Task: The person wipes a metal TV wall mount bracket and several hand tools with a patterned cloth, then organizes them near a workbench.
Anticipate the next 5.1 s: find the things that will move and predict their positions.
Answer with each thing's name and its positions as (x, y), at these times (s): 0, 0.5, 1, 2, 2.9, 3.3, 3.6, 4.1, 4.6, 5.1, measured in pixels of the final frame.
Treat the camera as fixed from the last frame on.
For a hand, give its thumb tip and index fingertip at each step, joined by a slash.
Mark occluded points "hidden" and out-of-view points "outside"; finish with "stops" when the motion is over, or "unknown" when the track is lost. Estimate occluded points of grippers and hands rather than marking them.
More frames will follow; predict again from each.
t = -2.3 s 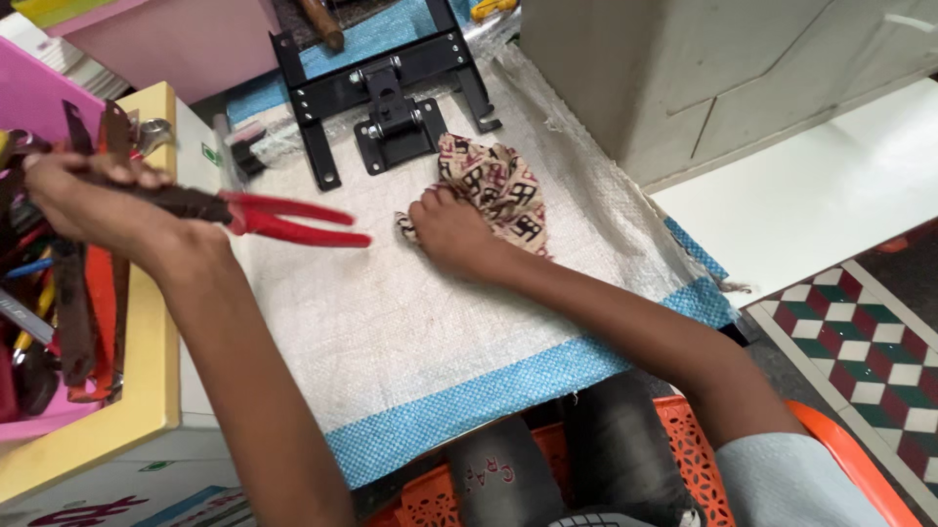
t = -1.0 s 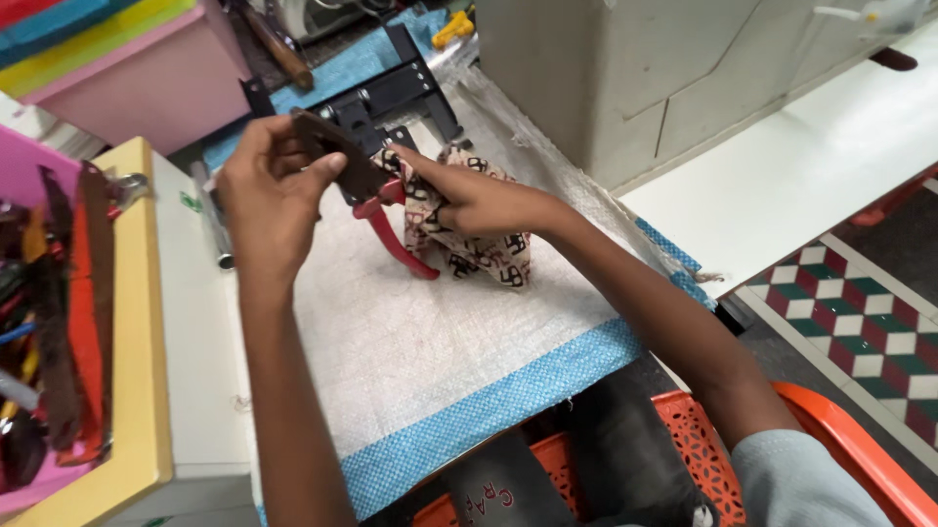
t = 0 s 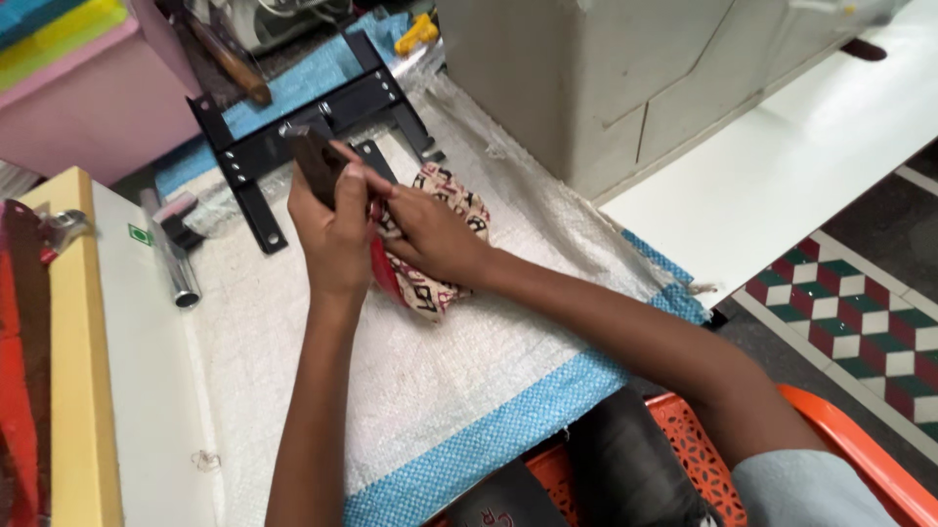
red-handled pliers: (366, 212) (278, 249) (222, 257) (325, 231) (363, 244) (325, 227) (275, 227) (219, 235) (290, 236) (304, 233)
patterned beige cloth: (437, 249) (435, 246) (432, 240) (434, 232) (435, 236) (436, 249) (448, 218) (451, 199) stops
left hand: (353, 166)/(356, 158) (229, 219)/(231, 210) (153, 223)/(160, 228) (312, 186)/(237, 182) (365, 253)/(363, 217) (303, 179)/(267, 138) (223, 187)/(193, 175) (157, 193)/(121, 178) (264, 186)/(233, 170) (247, 186)/(239, 155)
right hand: (382, 238)/(372, 188) (392, 275)/(386, 243) (391, 268)/(389, 249) (383, 252)/(356, 199) (370, 284)/(361, 251) (392, 293)/(381, 234) (388, 243)/(396, 221) (438, 162)/(450, 125) (417, 188)/(420, 153) (399, 209)/(384, 185)

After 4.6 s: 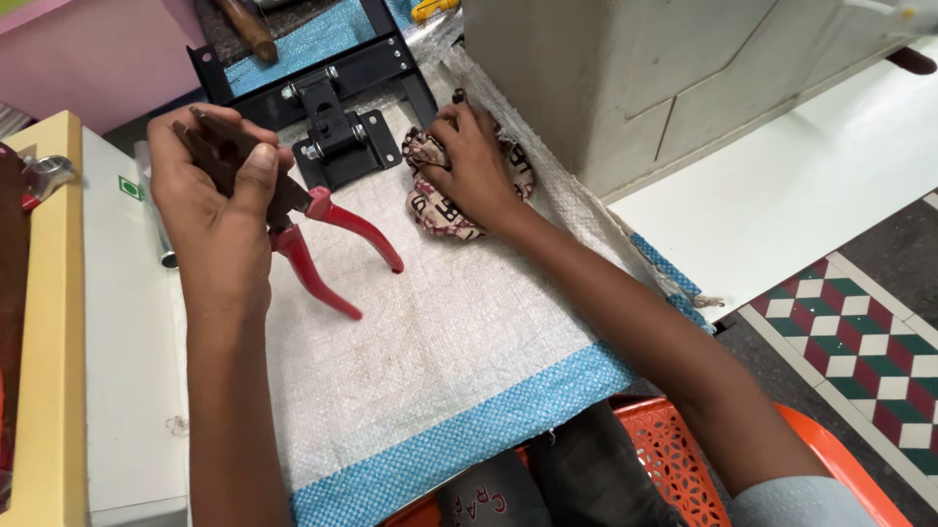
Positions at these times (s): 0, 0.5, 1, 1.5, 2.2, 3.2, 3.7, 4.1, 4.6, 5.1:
red-handled pliers: (290, 208) (305, 205) (334, 256) (331, 230) (308, 212) (309, 216) (307, 231) (306, 236) (334, 198) (330, 176)
patterned beige cloth: (460, 183) (460, 185) (405, 228) (429, 244) (396, 162) (372, 226) (417, 260) (422, 263) (403, 239) (404, 227)
left hand: (265, 152)/(234, 132) (247, 150)/(242, 118) (289, 167)/(277, 138) (304, 158)/(297, 152) (287, 166)/(258, 154) (284, 187)/(272, 141) (308, 184)/(270, 107) (298, 199)/(249, 105) (355, 193)/(346, 195) (313, 192)/(277, 147)
right hand: (427, 170)/(433, 133) (406, 189)/(392, 163) (299, 146)/(279, 83) (335, 147)/(341, 90) outside (327, 206)/(276, 133) (291, 151)/(242, 111) (291, 186)/(253, 129) (314, 162)/(254, 131) (419, 115)/(405, 116)

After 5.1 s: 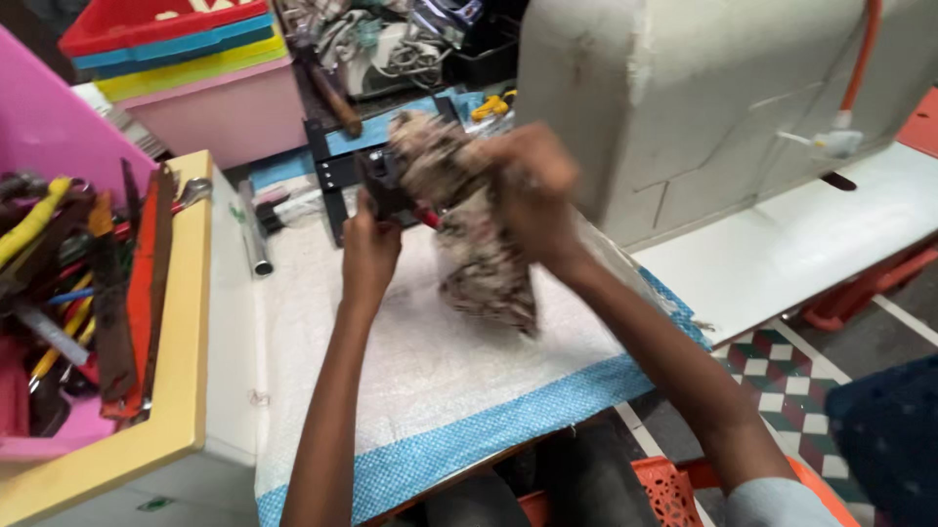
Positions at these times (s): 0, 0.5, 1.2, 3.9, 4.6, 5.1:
patterned beige cloth: (472, 227) (512, 246) (496, 281) (482, 312) (493, 321) (509, 283)
yellow and black bolt cutter: (492, 107) (492, 107) (492, 107) (492, 107) (504, 102) (512, 97)
left hand: (388, 217)/(369, 182) (407, 227)/(400, 213) (392, 211)/(386, 207) unknown
right hand: (495, 156)/(486, 155) (489, 174)/(488, 161) (445, 248)/(436, 210) (439, 294)/(418, 258) (419, 318)/(412, 300) (437, 309)/(418, 283)

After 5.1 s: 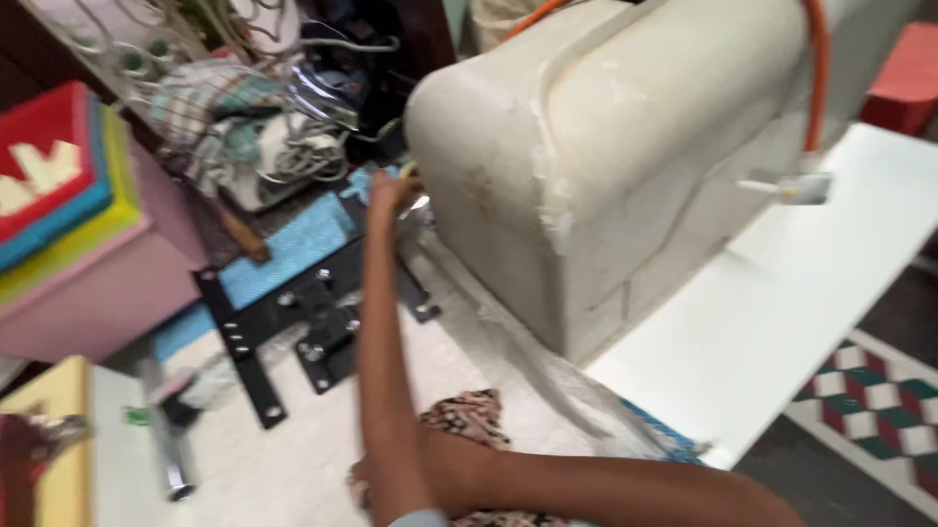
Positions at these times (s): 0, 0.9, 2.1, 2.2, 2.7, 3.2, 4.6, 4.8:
patterned beige cloth: (462, 432) (515, 477) (524, 456) (521, 456) (478, 424) (467, 450) (534, 509) (554, 505)
yellow and black bolt cutter: (409, 176) (18, 510) outside outside (329, 444) (388, 521) (405, 521) (417, 525)
left hand: (414, 189)/(390, 170) (132, 449)/(160, 414) outside/(199, 396) (202, 519)/(198, 383) (322, 494)/(352, 441) outside/(334, 504) outside outside
right hand: (387, 504)/(356, 477) (415, 448)/(417, 416) (431, 403)/(442, 373) (431, 402)/(441, 372) (427, 315)/(426, 283) (385, 385)/(383, 369) outside outside/(450, 509)

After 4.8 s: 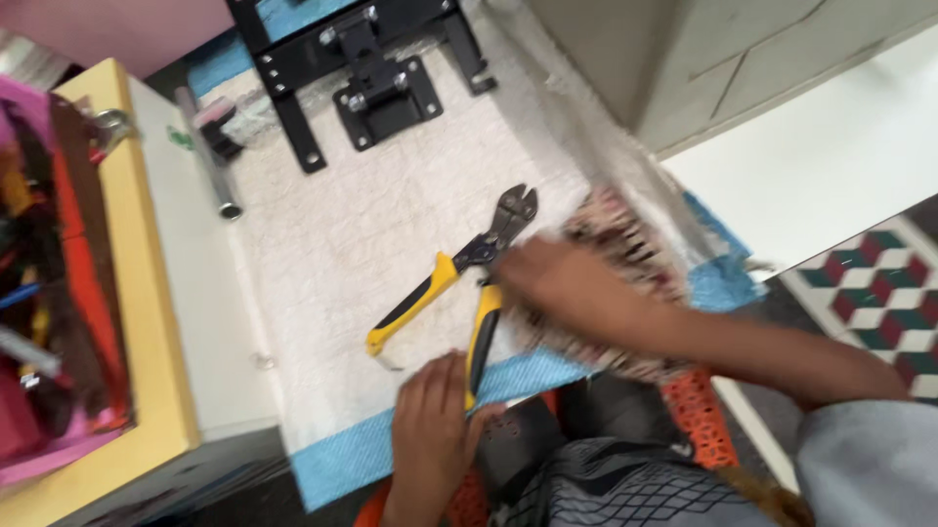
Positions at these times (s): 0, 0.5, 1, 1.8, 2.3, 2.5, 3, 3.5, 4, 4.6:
patterned beige cloth: (608, 278) (632, 287) (567, 258) (529, 226) (576, 378) (508, 359) (591, 321) (646, 326) (716, 288) (750, 321)
yellow and black bolt cutter: (472, 266) (522, 260) (448, 286) (387, 230) (437, 229) (444, 218) (449, 240) (460, 243) (461, 230) (525, 251)
left hand: (502, 406)/(458, 349) (537, 386)/(527, 345) (530, 412)/(536, 385) (372, 201)/(370, 192) (400, 185)/(410, 167) (381, 176)/(385, 158) (421, 199)/(408, 182) (443, 250)/(436, 203) (443, 282)/(494, 244) (554, 267)/(531, 240)
right hand: (519, 289)/(504, 263) (519, 197)/(513, 177) (427, 327)/(412, 317) (408, 238)/(408, 211) (458, 322)/(449, 306) (404, 298)/(394, 280) (573, 371)/(523, 352) (610, 371)/(572, 330) (716, 315)/(724, 280) (767, 339)/(778, 304)

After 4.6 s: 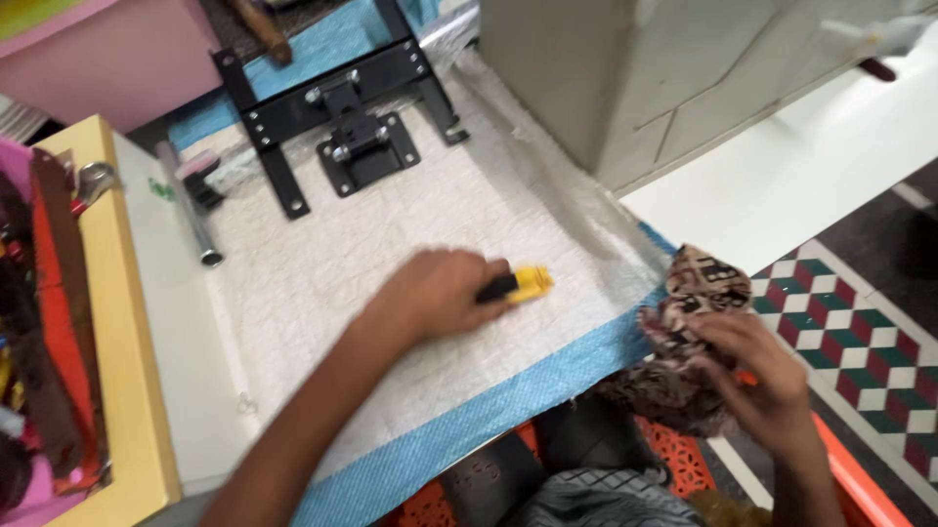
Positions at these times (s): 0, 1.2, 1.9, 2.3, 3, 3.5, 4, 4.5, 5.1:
patterned beige cloth: (686, 340) (449, 363) (483, 371) (482, 349) (474, 370) (495, 285) (488, 312) stops
yellow and black bolt cutter: (484, 288) (441, 289) (434, 248) (441, 233) (451, 246) (309, 270) (331, 271) (371, 263) (543, 98)
left hand: (512, 303)/(488, 279) (334, 347)/(300, 312) (390, 339)/(358, 320) (401, 321)/(381, 277) (407, 319)/(396, 276) (310, 310)/(290, 297) (286, 150)/(259, 141) (307, 105)/(316, 88) (474, 302)/(429, 263)
right hand: (702, 356)/(706, 322) (357, 360)/(305, 343) (394, 303)/(374, 270) (402, 256)/(384, 247) (476, 292)/(457, 274) (537, 216)/(524, 203) (446, 310)/(379, 215) (426, 311)/(338, 325) (554, 168)/(469, 150)

